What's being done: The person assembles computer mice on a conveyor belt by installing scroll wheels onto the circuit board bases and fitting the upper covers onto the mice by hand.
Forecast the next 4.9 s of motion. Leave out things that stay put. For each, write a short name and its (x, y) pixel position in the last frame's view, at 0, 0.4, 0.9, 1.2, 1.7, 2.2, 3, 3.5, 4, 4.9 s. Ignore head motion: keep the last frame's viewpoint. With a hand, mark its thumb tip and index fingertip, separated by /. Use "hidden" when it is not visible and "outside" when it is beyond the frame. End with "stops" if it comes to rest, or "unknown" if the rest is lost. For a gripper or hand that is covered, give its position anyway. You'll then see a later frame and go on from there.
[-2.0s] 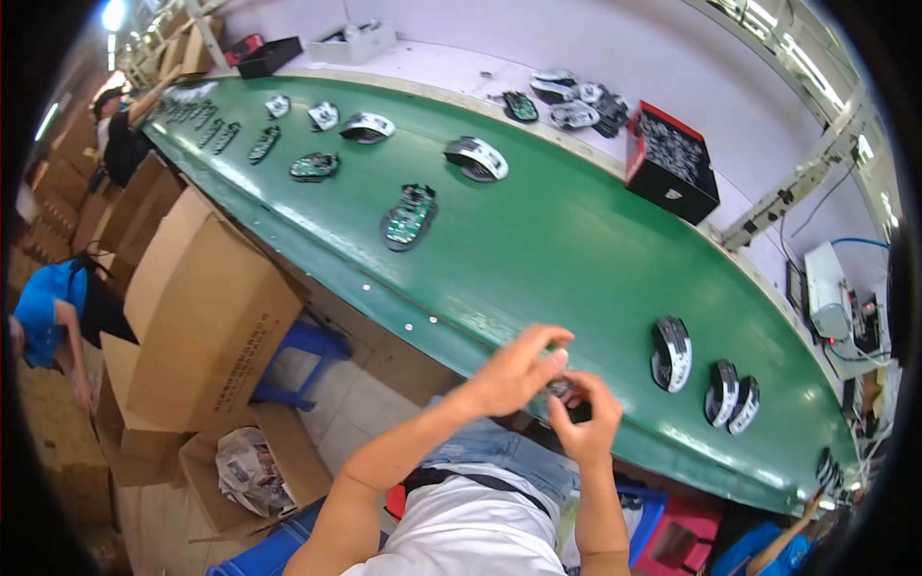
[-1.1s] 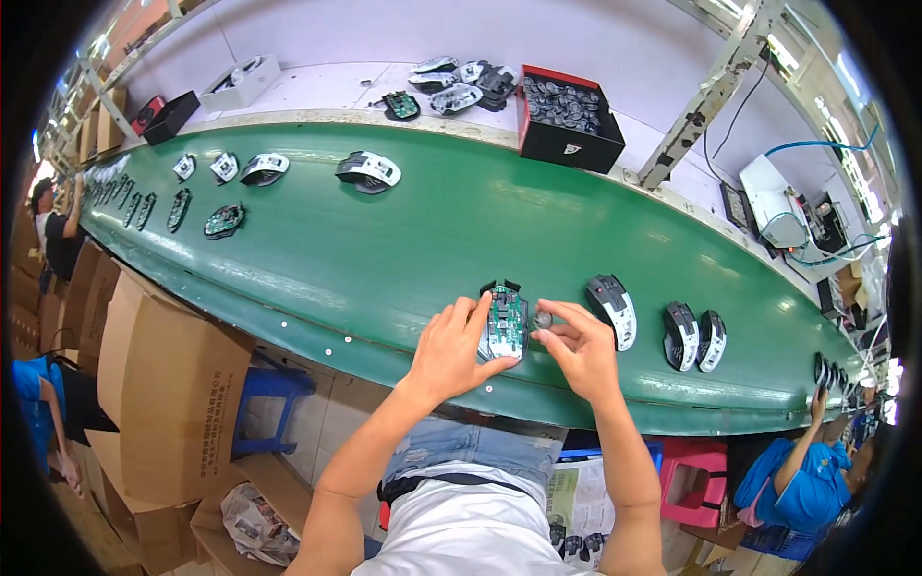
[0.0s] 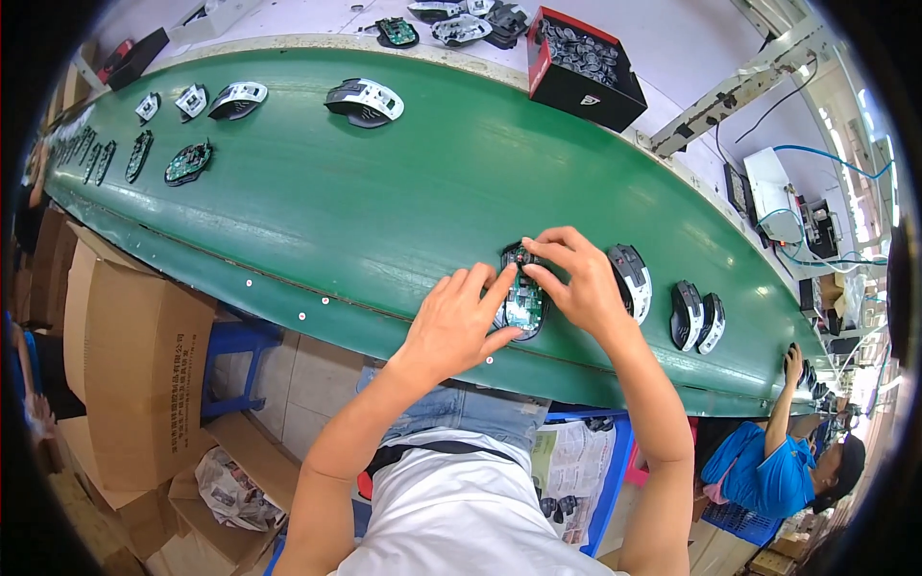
black mouse base with green circuit board: (521, 292) (541, 345) (541, 345) (541, 345) hidden hidden hidden hidden hidden hidden
black and silver mouse upper cover: (363, 101) (363, 101) (369, 101) (632, 186) (581, 278) (634, 317) stops
black mouse base with green circuit board: (395, 32) (395, 32) (395, 32) (395, 32) (395, 32) (395, 32) (395, 32) (408, 34) (429, 64) (448, 359)
left hand: (513, 331)/(513, 267) (512, 340)/(513, 274) (522, 351)/(533, 311) (558, 346)/(561, 296) (540, 352)/(542, 324) (537, 366)/(540, 339) (414, 161)/(409, 145) (420, 140)/(414, 131) (399, 112)/(389, 91) (450, 256)/(494, 264)
right hand: (533, 272)/(529, 245) (404, 128)/(402, 88) (355, 94)/(360, 72) (622, 194)/(620, 155) (571, 293)/(591, 252) (612, 261)/(628, 219) (514, 268)/(510, 242) (395, 50)/(426, 24) (413, 64)/(440, 38) (484, 379)/(459, 317)

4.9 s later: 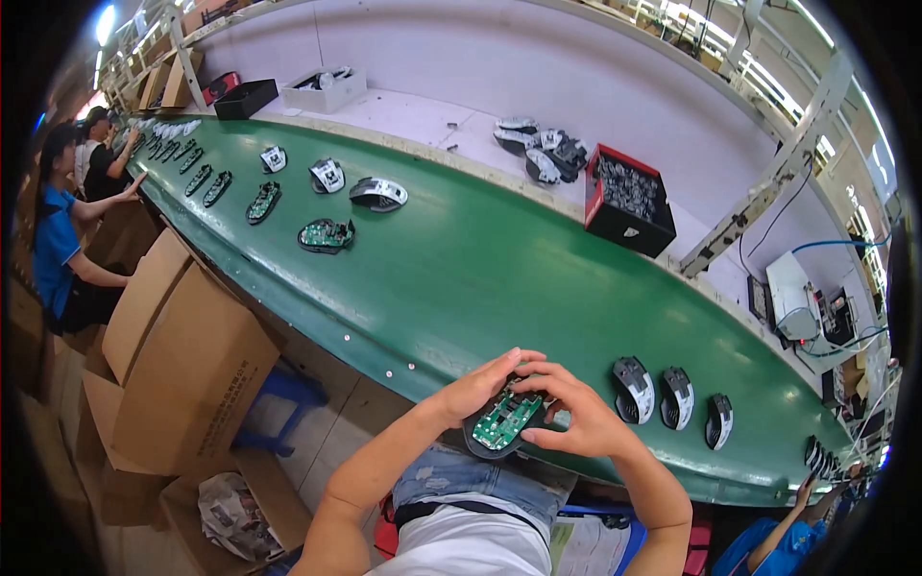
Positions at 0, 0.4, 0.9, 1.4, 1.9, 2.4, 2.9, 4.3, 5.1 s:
black mouse base with green circuit board: hidden hidden hidden hidden hidden hidden (647, 421) (621, 425) (614, 421)
black and silver mouse upper cover: (632, 389) (632, 389) (632, 389) (632, 389) (632, 389) (637, 390) (648, 415) (623, 421) (625, 415)
black mouse base with green circuit board: (504, 420) (521, 437) (525, 417) (527, 421) (531, 414) (525, 406) (518, 405) hidden (524, 414)
left hand: (516, 348)/(545, 359) (551, 371)/(570, 378) (521, 373)/(543, 367) (522, 407)/(536, 389) (514, 401)/(529, 381) (497, 383)/(524, 387) (489, 379)/(515, 383) unknown
right hand: (529, 438)/(517, 391) (533, 455)/(544, 417) (538, 428)/(551, 404) (553, 423)/(547, 410) (560, 421)/(553, 396) (624, 401)/(647, 369) (674, 409)/(648, 386) (648, 414)/(618, 393) (624, 421)/(640, 393)

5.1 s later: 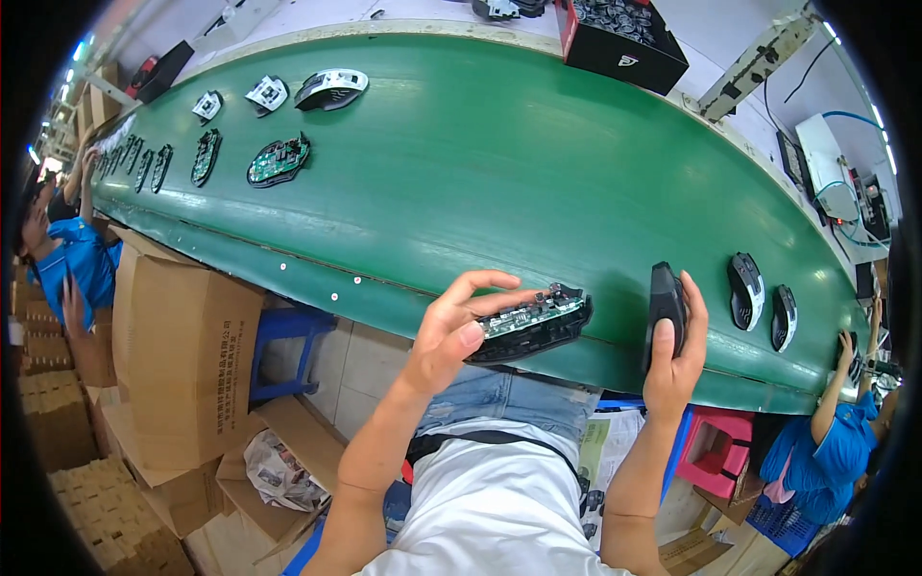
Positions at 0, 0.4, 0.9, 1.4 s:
black mouse base with green circuit board: (529, 323) (527, 328) (524, 362) (531, 358)
left hand: (478, 330)/(511, 275) (486, 337)/(511, 276) (508, 394)/(524, 301) (531, 404)/(545, 311)
right hand: (667, 316)/(684, 276) (652, 310)/(671, 275) (551, 381)/(547, 344) (549, 385)/(564, 350)

